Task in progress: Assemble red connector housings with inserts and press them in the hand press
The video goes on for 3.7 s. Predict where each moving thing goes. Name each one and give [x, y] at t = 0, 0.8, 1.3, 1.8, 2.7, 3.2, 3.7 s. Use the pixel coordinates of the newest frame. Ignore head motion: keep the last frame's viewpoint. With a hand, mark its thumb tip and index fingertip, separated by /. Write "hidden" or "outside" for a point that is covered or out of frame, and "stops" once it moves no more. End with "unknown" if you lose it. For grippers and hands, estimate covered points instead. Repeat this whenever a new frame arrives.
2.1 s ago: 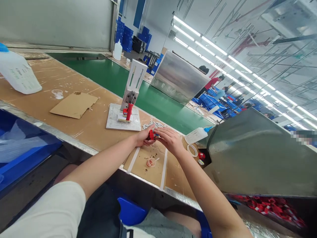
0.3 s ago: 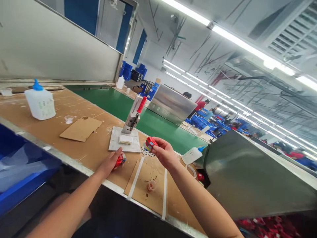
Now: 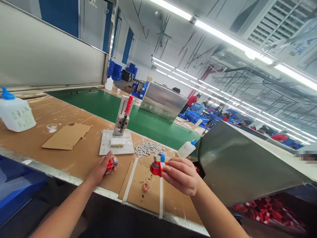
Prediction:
red connector housing: [158, 166] [162, 164] [161, 125] stops
red connector housing: [112, 163] [113, 163] [113, 163] [120, 152] [119, 137] stops
red hand press lever: [129, 104] [129, 104] [129, 104] [129, 104] [129, 104] [129, 105] [126, 133]
left hand: [113, 151]/[116, 165] [114, 150]/[116, 164] [113, 146]/[117, 163] [123, 137]/[123, 154] [121, 141]/[120, 136] stops
right hand: [163, 172]/[159, 175] [163, 171]/[162, 172] [155, 142]/[155, 140] [116, 159]/[120, 151] [122, 135]/[124, 133] [126, 101]/[126, 96] [124, 147]/[121, 143]

